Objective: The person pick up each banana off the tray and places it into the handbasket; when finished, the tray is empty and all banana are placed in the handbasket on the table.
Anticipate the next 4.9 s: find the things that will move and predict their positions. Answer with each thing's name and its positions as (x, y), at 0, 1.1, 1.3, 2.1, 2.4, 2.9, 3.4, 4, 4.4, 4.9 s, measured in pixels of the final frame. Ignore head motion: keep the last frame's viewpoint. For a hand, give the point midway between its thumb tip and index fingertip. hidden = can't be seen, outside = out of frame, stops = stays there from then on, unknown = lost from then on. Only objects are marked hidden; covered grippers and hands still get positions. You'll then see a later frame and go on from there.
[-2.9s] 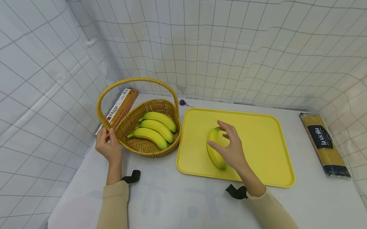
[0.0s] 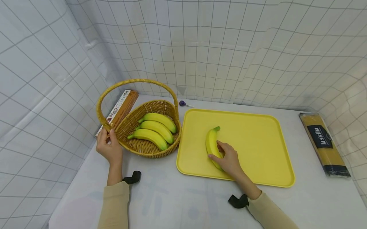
yellow banana with green tips: (212, 148) (213, 142) (212, 141) (194, 134) (179, 130) (151, 129) (139, 138) (138, 142) stops
right hand: (207, 148) (210, 145) (209, 144) (192, 139) (178, 135) (151, 133) (137, 139) (137, 144) (137, 147) (137, 148)

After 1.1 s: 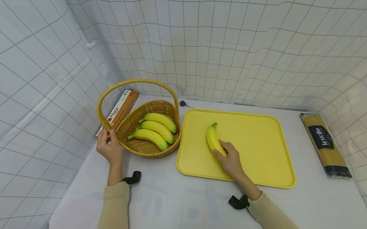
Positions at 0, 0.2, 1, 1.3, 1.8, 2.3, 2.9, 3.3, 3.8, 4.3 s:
yellow banana with green tips: (214, 142) (213, 141) (194, 135) (180, 131) (152, 129) (140, 138) (139, 142) stops
right hand: (210, 145) (210, 144) (193, 139) (178, 135) (151, 133) (138, 139) (137, 144) (137, 147) stops

